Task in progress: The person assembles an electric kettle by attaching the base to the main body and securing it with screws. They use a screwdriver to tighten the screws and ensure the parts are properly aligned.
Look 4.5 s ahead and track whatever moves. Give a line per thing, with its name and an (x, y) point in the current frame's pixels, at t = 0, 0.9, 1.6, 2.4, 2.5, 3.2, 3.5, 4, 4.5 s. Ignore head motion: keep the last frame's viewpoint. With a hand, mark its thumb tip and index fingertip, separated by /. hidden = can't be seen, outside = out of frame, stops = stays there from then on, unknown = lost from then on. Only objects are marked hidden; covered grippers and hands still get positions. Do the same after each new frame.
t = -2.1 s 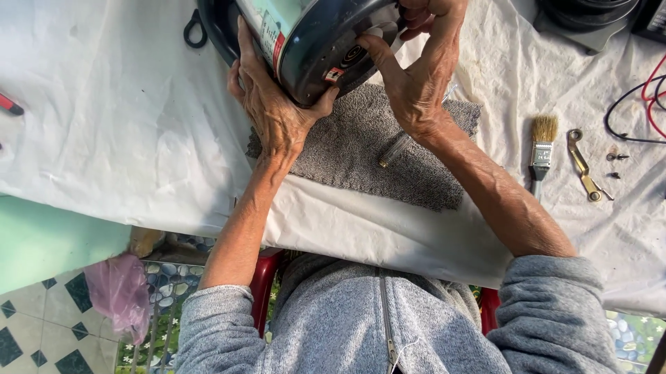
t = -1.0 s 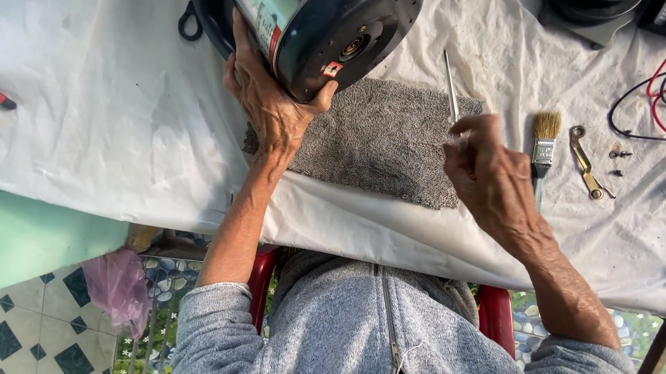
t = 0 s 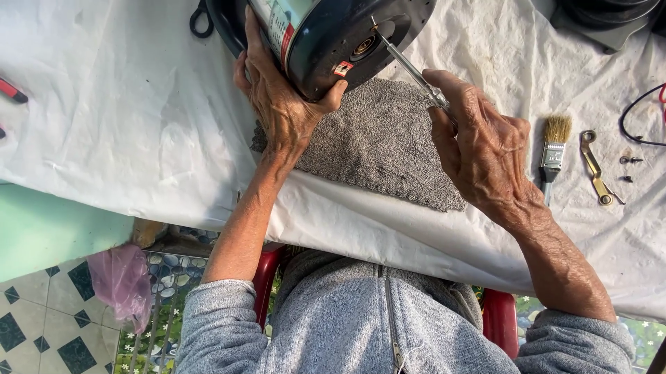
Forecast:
steel electric kettle with black base: (315, 31) (315, 31) (316, 31) (317, 32) (317, 32) (318, 31) (317, 31) (315, 30) (314, 14)
clear-handled screwdriver: (430, 90) (430, 88) (428, 91) (429, 89) (429, 89) (428, 85) (429, 85) (420, 83) (415, 86)
right hand: (437, 107)/(430, 77) (439, 108)/(430, 77) (439, 110)/(430, 81) (437, 107)/(429, 79) (437, 107)/(429, 79) (439, 102)/(428, 76) (449, 98)/(434, 77) (429, 85)/(428, 82) (424, 81)/(423, 78)

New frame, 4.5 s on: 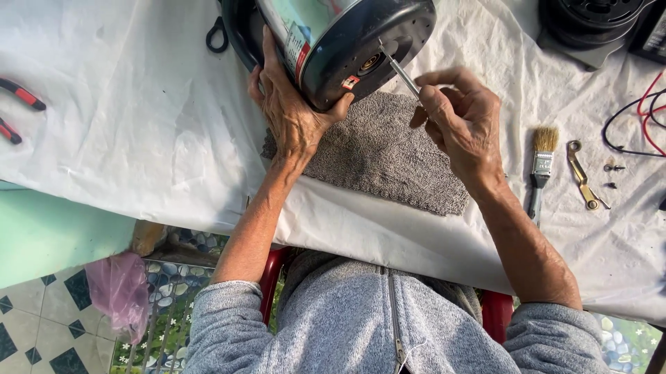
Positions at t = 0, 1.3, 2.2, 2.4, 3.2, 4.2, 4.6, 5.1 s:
steel electric kettle with black base: (325, 31) (321, 30) (323, 27) (324, 30) (326, 32) (328, 7) outside (345, 5)
clear-handled screwdriver: (420, 95) (418, 98) (418, 96) (413, 94) (420, 94) (583, 86) (571, 102) (571, 102)
small metal screw: (381, 44) (378, 45) (381, 41) (380, 41) (382, 42) (370, 41) (366, 40) hidden
left hand: (356, 91)/(269, 40) (355, 93)/(266, 41) (356, 93)/(269, 40) (356, 92)/(269, 41) (356, 95)/(270, 42) (358, 95)/(282, 39) (356, 104)/(277, 42) (359, 106)/(278, 44)
right hand: (426, 92)/(424, 89) (409, 96)/(423, 87) (410, 99)/(421, 82) (411, 98)/(414, 83) (413, 90)/(408, 78) (568, 91)/(578, 81) (645, 114)/(653, 113) (618, 184)/(633, 182)

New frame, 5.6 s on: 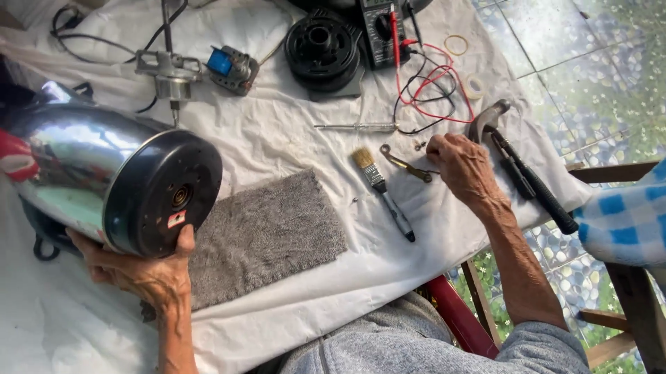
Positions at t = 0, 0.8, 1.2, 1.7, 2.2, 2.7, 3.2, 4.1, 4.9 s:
steel electric kettle with black base: (109, 179) (123, 200) (127, 203) (131, 205) (133, 205) (133, 208) (133, 209) (125, 217) (129, 213)
small dark screw: hidden (205, 174) (194, 177) (194, 180) (209, 196) hidden hidden (189, 186) hidden
right hand: (427, 153)/(430, 151) (211, 175)/(216, 173) (199, 179)/(206, 174) (197, 178)/(204, 176) (199, 172)/(214, 161) (231, 181)/(221, 179) (232, 180)/(239, 173) (194, 182)/(193, 180) (190, 172)/(223, 147)

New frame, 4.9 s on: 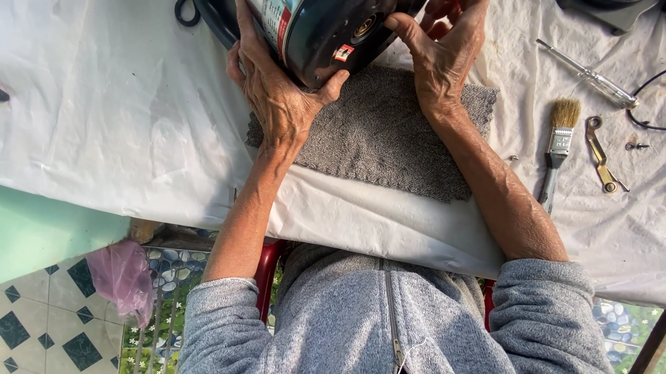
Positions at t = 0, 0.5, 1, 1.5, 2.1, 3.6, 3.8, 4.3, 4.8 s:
steel electric kettle with black base: (307, 23) (311, 20) (309, 22) (308, 21) (308, 24) (301, 16) (301, 15) (309, 14) (309, 9)
left hand: (353, 73)/(241, 13) (353, 76)/(248, 15) stops
right hand: (389, 13)/(443, 2) (477, 37)/(485, 21) (392, 23)/outside (397, 16)/outside (394, 16)/outside (403, 4)/(417, 0) (409, 4)/(406, 12) (528, 27)/(526, 18) (524, 45)/(524, 41)

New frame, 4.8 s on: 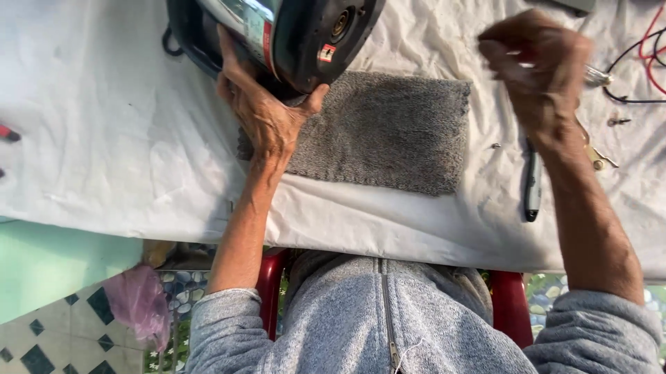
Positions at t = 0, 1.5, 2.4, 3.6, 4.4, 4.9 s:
clear-handled screwdriver: (589, 74) (589, 74) (589, 74) (434, 50) (419, 43) (419, 45)
right hand: (483, 39)/(483, 34) (366, 14)/(369, 24) (369, 15)/(368, 18) (440, 63)/(444, 46) (432, 56)/(430, 40) (431, 58)/(432, 40)

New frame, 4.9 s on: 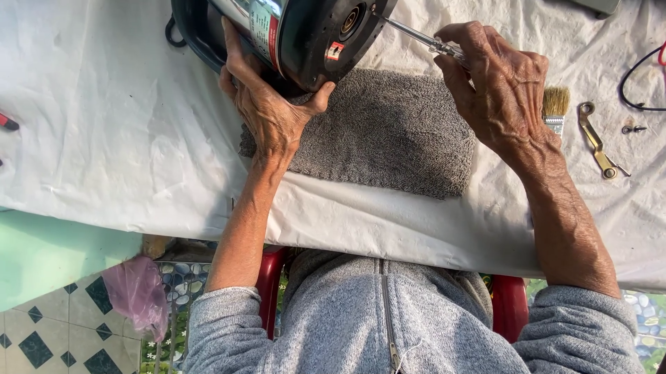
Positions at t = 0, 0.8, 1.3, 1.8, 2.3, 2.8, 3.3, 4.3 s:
steel electric kettle with black base: (283, 29) (282, 30) (282, 31) (282, 30) (284, 31) (283, 12) (282, 8) (281, 5)
clear-handled screwdriver: (439, 46) (442, 43) (442, 42) (442, 42) (440, 42) (423, 61) (421, 58) (427, 53)
right hand: (443, 57)/(445, 38) (445, 51)/(448, 34) (443, 49)/(447, 34) (444, 49)/(446, 34) (449, 40)/(444, 33) (436, 55)/(427, 63) (412, 68)/(430, 51) (416, 56)/(427, 46)

